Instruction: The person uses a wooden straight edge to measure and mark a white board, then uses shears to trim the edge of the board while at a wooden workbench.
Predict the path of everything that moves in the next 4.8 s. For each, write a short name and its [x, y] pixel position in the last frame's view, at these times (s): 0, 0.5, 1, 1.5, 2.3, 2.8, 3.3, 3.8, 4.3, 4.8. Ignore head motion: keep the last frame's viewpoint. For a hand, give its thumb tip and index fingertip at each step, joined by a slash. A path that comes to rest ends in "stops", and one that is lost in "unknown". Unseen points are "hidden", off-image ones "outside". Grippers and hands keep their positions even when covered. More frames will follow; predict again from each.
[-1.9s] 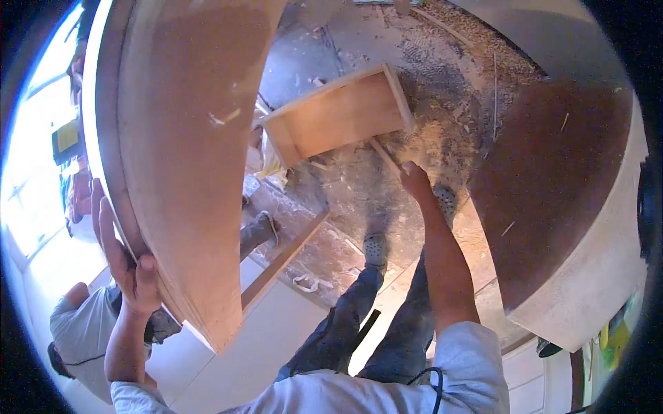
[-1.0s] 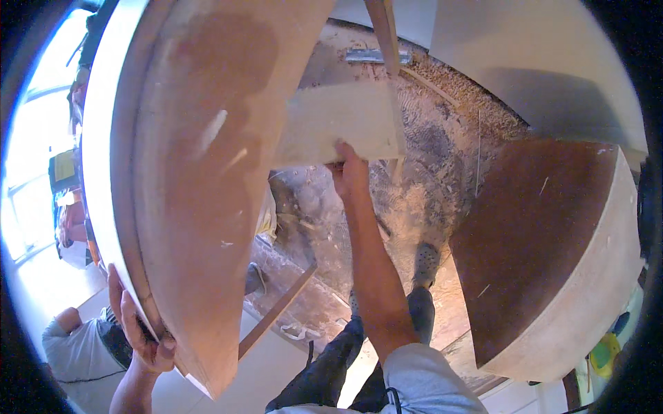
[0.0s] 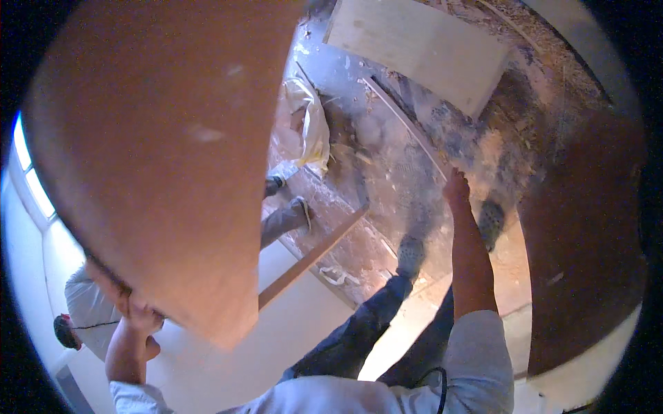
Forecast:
long wooden stick: [412, 129] [387, 381] hidden hidden hidden hidden hidden hidden hidden hidden
left hand: [140, 317]/[101, 240] [156, 286]/[72, 267] unknown
right hand: [451, 179]/[455, 166] [400, 371]/[405, 361] unknown

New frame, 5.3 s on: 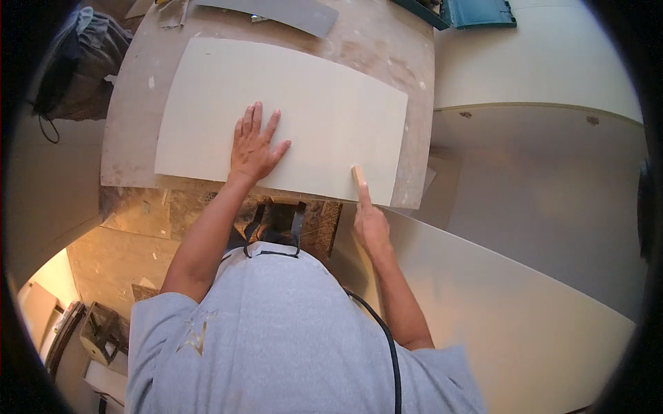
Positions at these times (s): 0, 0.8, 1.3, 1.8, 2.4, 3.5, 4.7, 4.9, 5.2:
long wooden stick: [367, 223] [360, 254] [357, 236] [369, 173] [353, 172] [292, 221] [317, 164] [276, 217] [295, 209]
right hand: [366, 200]/[368, 173] [347, 196]/[352, 171] [344, 172]/[344, 145] [349, 94]/[353, 75] [330, 94]/[337, 77] [287, 197]/[293, 173] [288, 82]/[295, 64] [259, 172]/[267, 147] [266, 130]/[277, 110]

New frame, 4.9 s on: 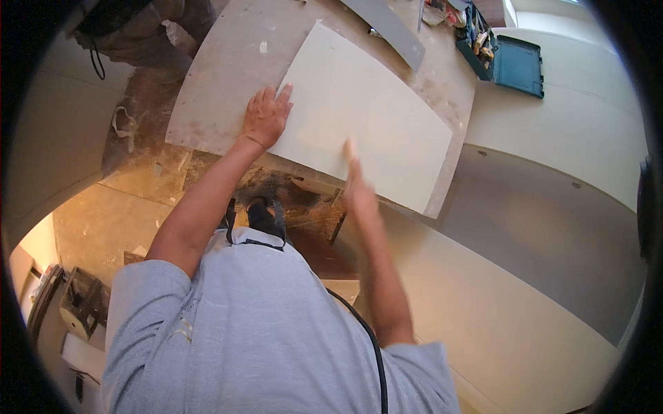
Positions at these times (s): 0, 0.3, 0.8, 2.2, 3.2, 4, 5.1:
long wooden stick: [358, 212] [374, 208] [338, 224] [345, 191] [344, 187] [341, 156] [354, 130]
left hand: [289, 102]/[289, 84] [290, 102]/[290, 84] [290, 102]/[291, 84] [187, 89]/[175, 84] [194, 89]/[180, 87] stops
right hand: [351, 172]/[359, 152] [363, 137]/[370, 121] [333, 180]/[341, 162] [331, 140]/[339, 122] [326, 109]/[337, 93] [320, 73]/[330, 59] [326, 44]/[335, 32]

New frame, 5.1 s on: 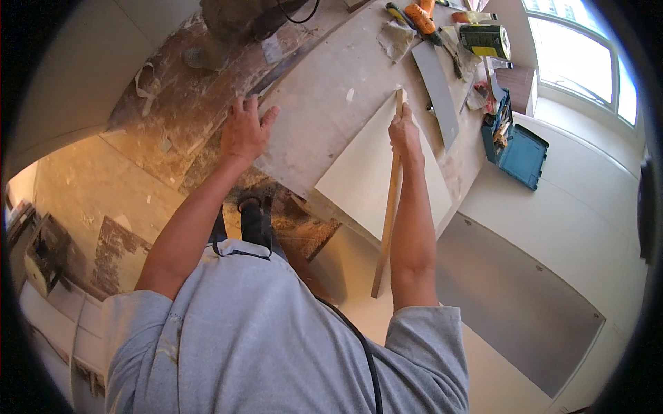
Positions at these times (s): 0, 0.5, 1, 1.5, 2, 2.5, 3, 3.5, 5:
long wooden stick: [393, 194] [367, 235] [333, 238] [334, 246] [368, 222] [342, 249] [377, 231] [396, 217] [354, 284]
right hand: [399, 112]/[407, 102] [371, 158]/[382, 141] [335, 201]/[348, 182] [333, 202]/[346, 182] [378, 147]/[389, 132] [348, 211]/[356, 196] [386, 164]/[394, 151] [408, 151]/[414, 141] [372, 234]/[383, 221]

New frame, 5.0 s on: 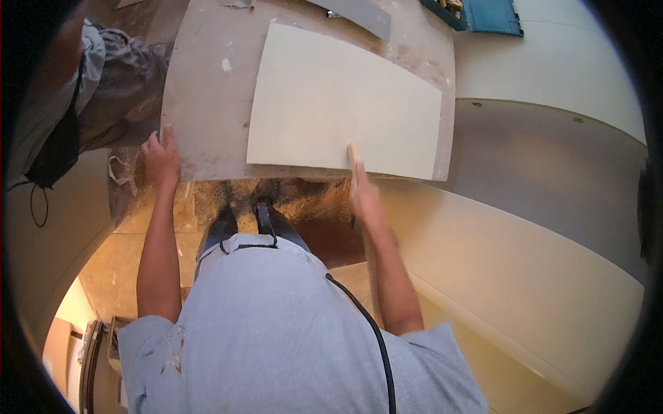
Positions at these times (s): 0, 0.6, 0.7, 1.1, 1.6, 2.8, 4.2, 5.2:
long wooden stick: [367, 233] [405, 179] [398, 201] [414, 155] [414, 196] [402, 186] [407, 165] [415, 217]
left hand: [169, 124]/[154, 129] [163, 126]/[147, 132] [162, 127]/[146, 135] [162, 127]/[144, 136] [163, 129]/[145, 137] [164, 133]/[145, 141] [343, 128]/[341, 95] unknown
right hand: [356, 171]/[363, 151] [391, 113]/[394, 98] [386, 154]/[389, 138] [399, 93]/[402, 80] [400, 138]/[403, 123] [398, 168]/[401, 150] [407, 141]/[407, 122] [426, 156]/[433, 149]

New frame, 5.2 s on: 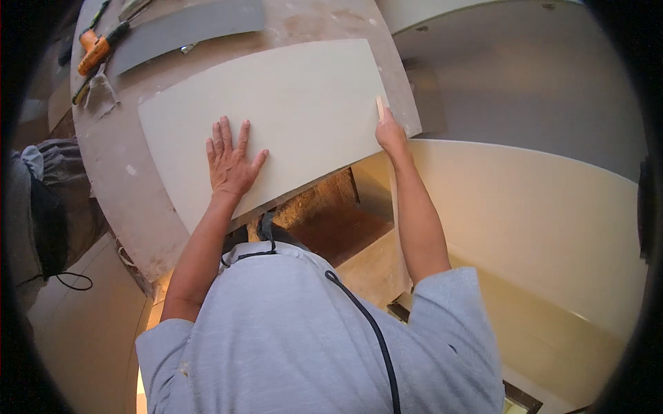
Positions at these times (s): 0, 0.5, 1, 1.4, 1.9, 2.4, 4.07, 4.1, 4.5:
long wooden stick: [395, 191] [392, 216] [401, 160] [409, 123] [406, 135] [404, 108] [396, 151] [396, 150] [384, 159]
white rectangular board: [269, 122] [269, 122] [269, 122] [269, 122] [269, 122] [269, 122] [266, 129] [260, 121] [265, 143]
right hand: [380, 121]/[386, 107] [389, 147]/[392, 126] [392, 139]/[392, 121] [380, 76]/[376, 61] [393, 114]/[385, 94] [365, 53]/[359, 42] [383, 135]/[382, 131] [383, 134]/[382, 131] [371, 165]/[369, 152]

